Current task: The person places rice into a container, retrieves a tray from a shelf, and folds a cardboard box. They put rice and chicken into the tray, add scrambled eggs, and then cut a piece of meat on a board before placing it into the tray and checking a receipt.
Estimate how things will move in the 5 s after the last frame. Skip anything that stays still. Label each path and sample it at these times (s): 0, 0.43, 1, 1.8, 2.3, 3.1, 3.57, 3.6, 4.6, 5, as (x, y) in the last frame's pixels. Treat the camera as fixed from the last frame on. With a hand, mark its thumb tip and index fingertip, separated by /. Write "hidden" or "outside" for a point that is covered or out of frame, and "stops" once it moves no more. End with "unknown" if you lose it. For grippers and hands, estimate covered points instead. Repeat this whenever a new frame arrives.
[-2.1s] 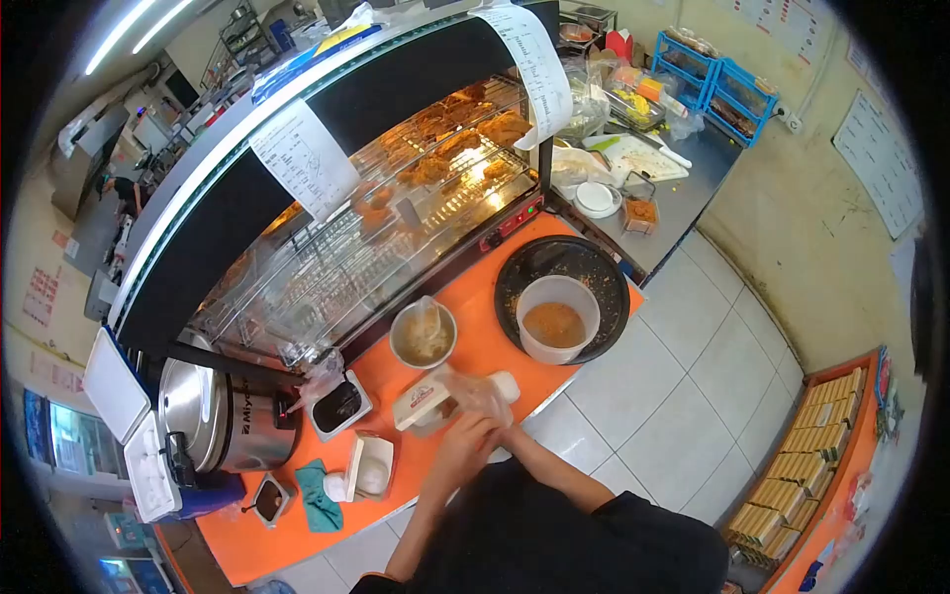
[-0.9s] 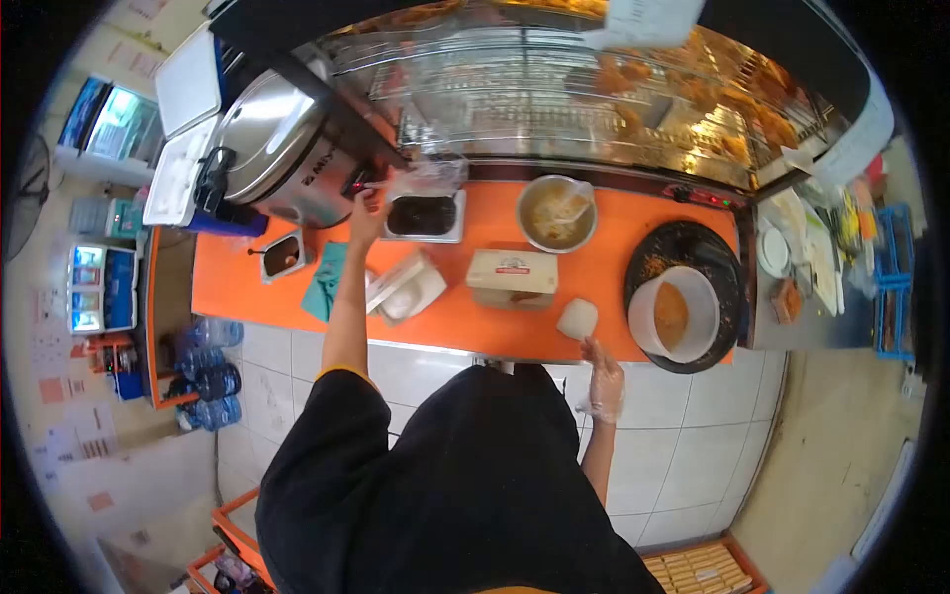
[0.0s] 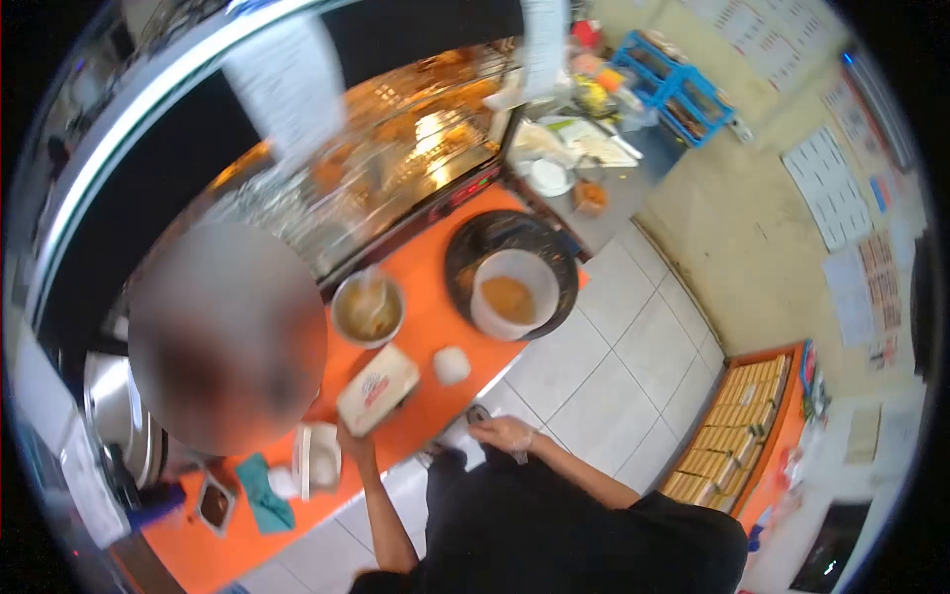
cream and red takeaway box: (377, 391) (509, 314) (654, 179) (659, 136) (656, 131) (660, 132) (664, 129) (664, 131) (658, 139) (658, 139)
left hand: (365, 416)/(349, 408) (460, 357)/(446, 347) (641, 182)/(627, 177) (654, 143)/(640, 137) (648, 128)/(641, 134) (649, 124)/(640, 132) (654, 122)/(650, 128) (654, 124)/(651, 130) (666, 194)/(651, 197) (616, 360)/(604, 366)
right hand: (471, 435)/(472, 433) (639, 346)/(627, 345) (569, 77)/(562, 74) (649, 70)/(642, 66) (683, 121)/(675, 117) (681, 132)/(682, 132) (689, 122)/(688, 121) (690, 121)/(688, 120) (670, 182)/(658, 181) (595, 224)/(579, 221)

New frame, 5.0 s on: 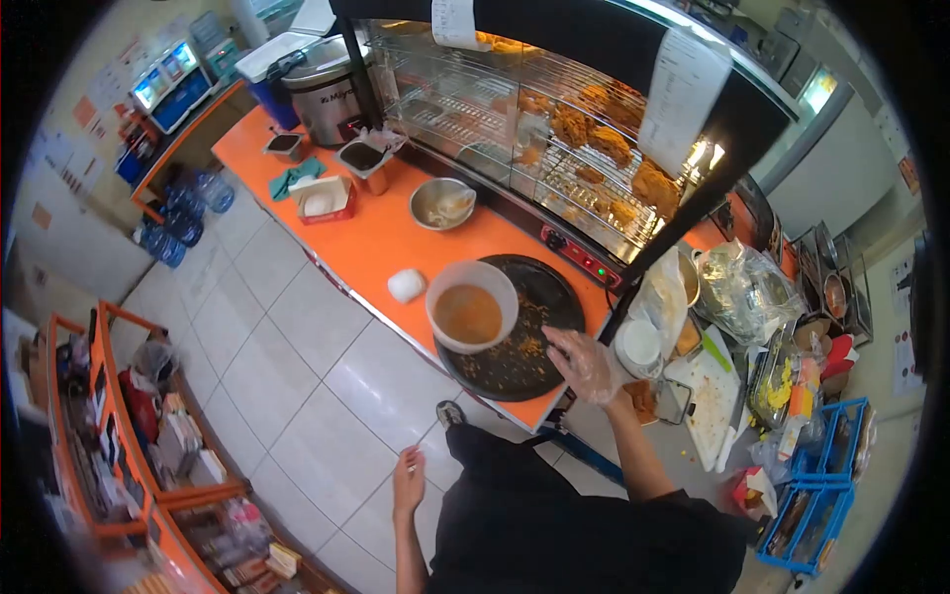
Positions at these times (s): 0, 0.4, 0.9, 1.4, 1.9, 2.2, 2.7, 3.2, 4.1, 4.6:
left hand: (422, 456)/(417, 446) (346, 437)/(347, 435) (291, 366)/(295, 366) (306, 362)/(310, 359) (311, 366)/(314, 364) (304, 364)/(308, 368) (289, 361)/(294, 364) (313, 350)/(319, 353) (345, 551)/(347, 551) (201, 449)/(206, 449)
right hand: (554, 353)/(550, 329) (434, 251)/(438, 232) (332, 269)/(351, 267) (406, 248)/(419, 231) (317, 250)/(325, 248) (299, 235)/(309, 233) (301, 264)/(316, 261) (379, 307)/(398, 305) (243, 475)/(250, 467) (170, 417)/(177, 416)

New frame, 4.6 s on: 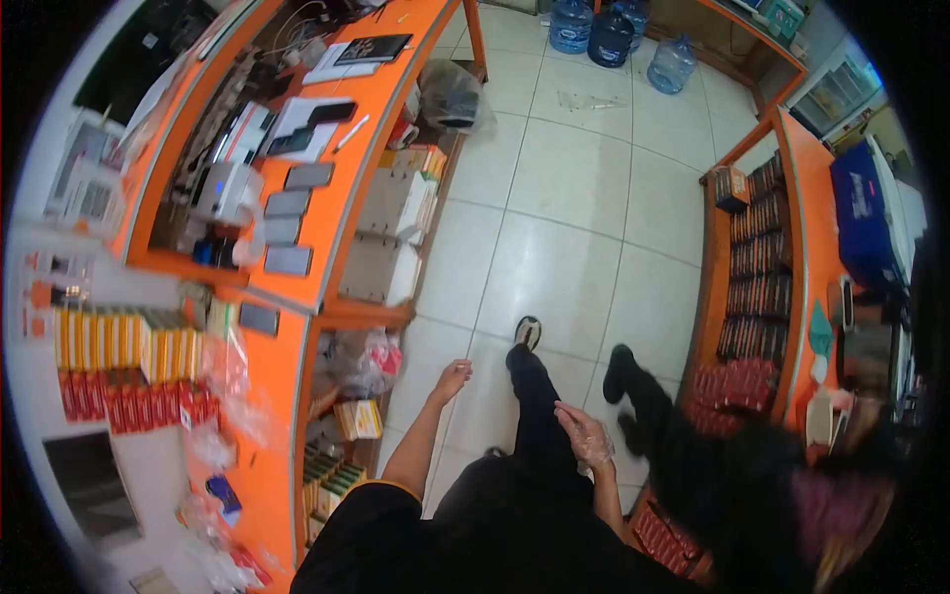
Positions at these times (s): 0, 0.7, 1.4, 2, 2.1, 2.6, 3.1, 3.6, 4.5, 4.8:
black compartment tray: hidden hidden hidden hidden hidden hidden (463, 92) (470, 98) (457, 97) (465, 59)
orange and navy cardboard sleeve: hidden hidden hidden hidden hidden hidden hidden hidden (473, 91) (496, 65)
clear plastic bag of trays: (451, 97) (451, 97) (453, 100) (455, 95) (458, 92) (454, 91) (450, 95) (451, 96) (457, 74) hidden
left hand: (468, 366)/(470, 363) (470, 128)/(469, 118) (475, 124)/(469, 122) (466, 122)/(465, 120) (468, 115)/(467, 114) (462, 109)/(460, 110) (462, 90)/(458, 94) (468, 102)/(464, 104) (441, 102)/(439, 108) (474, 74)/(463, 69)
right hand: (560, 416)/(559, 406) (510, 121)/(508, 122) (484, 130)/(481, 134) (492, 131)/(488, 134) (486, 128)/(483, 132) (465, 109)/(470, 109) (464, 127)/(461, 126) (460, 115)/(453, 113) (494, 88)/(490, 90) (520, 56)/(518, 58)

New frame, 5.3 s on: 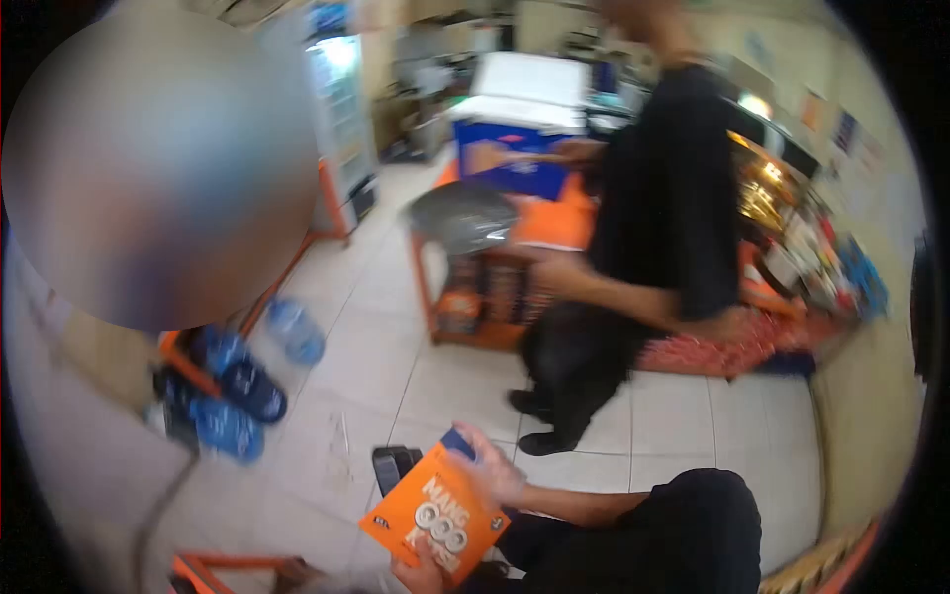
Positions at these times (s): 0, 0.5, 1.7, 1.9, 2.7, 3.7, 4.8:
black compartment tray: (398, 469) (734, 337) (816, 256) (808, 252) (836, 266) (832, 262) (835, 276)
orange and navy cardboard sleeve: (438, 512) (746, 385) (828, 288) (830, 283) (834, 284) (836, 280) (839, 302)
left hand: (413, 539)/(408, 530) (737, 380)/(729, 379) (821, 273)/(818, 267) (816, 271)/(812, 263) (840, 276)/(841, 275) (837, 276)/(837, 272) (835, 299)/(833, 293)
right hand: (450, 451)/(454, 426) (757, 376)/(752, 367) (839, 307)/(836, 307) (845, 294)/(841, 296) (812, 269)/(809, 266) (836, 278)/(835, 273) (840, 278)/(839, 271)

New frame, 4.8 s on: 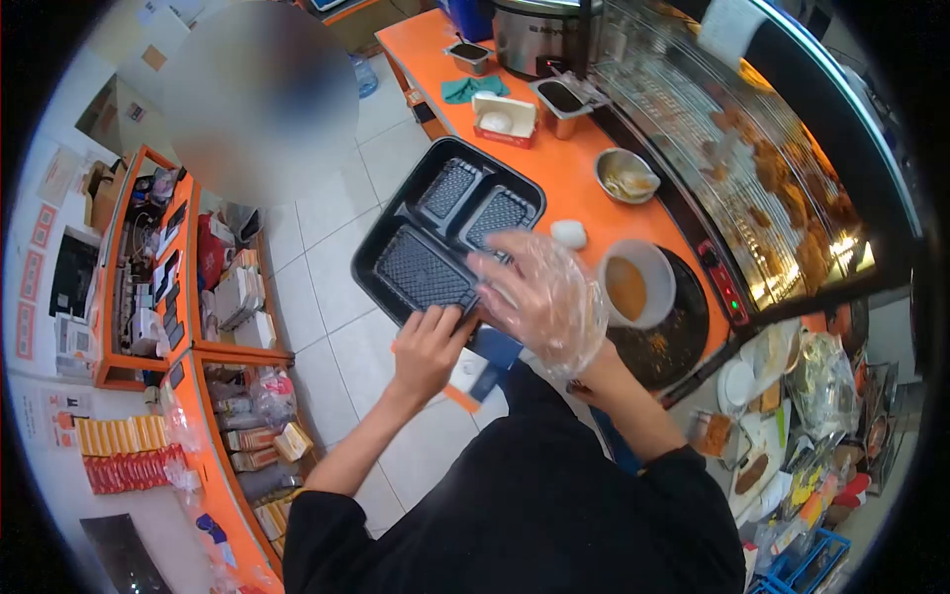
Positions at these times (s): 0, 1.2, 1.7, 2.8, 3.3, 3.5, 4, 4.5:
black compartment tray: (445, 235) (491, 196) (503, 136) (480, 165) (488, 147) (484, 146) (500, 106) (470, 94)
orange and navy cardboard sleeve: (478, 368) (487, 124) (487, 125) (515, 136) (514, 149) (506, 152) (566, 137) (495, 71)
left hand: (462, 332)/(473, 310) (492, 83)/(493, 74) (470, 106)/(467, 89) (480, 121)/(478, 110) (482, 116)/(485, 118) (488, 110)/(493, 112) (479, 108)/(485, 98) (429, 114)/(446, 118)
right hand: (486, 291)/(488, 261) (510, 215)/(512, 216) (510, 135)/(498, 133) (485, 164)/(485, 166) (489, 155)/(490, 149) (483, 154)/(483, 146) (482, 110)/(482, 96) (500, 97)/(529, 91)

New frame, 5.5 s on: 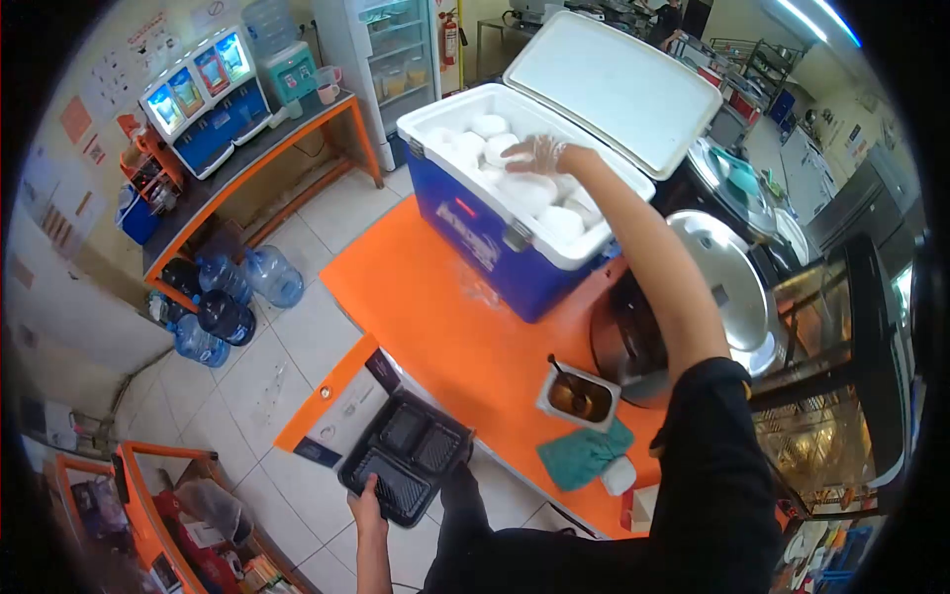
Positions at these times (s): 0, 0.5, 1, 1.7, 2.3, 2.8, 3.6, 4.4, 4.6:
black compartment tray: (405, 457) (358, 408) (390, 362) outside hidden (787, 591) (813, 588) stops
orange and navy cardboard sleeve: (338, 404) (302, 357) (366, 260) (781, 573) (814, 586) (800, 573) (827, 573) stops
wrapped rice ball: hidden hidden (654, 109) hidden hidden outside hidden hidden hidden
left hand: (374, 475)/(364, 467) (329, 424)/(327, 425) (329, 355)/(349, 356) outside outside outside/(794, 590) outside outside outside
right hand: (512, 172)/(505, 157) (492, 171)/(481, 146) (455, 274)/(434, 226) outside unknown

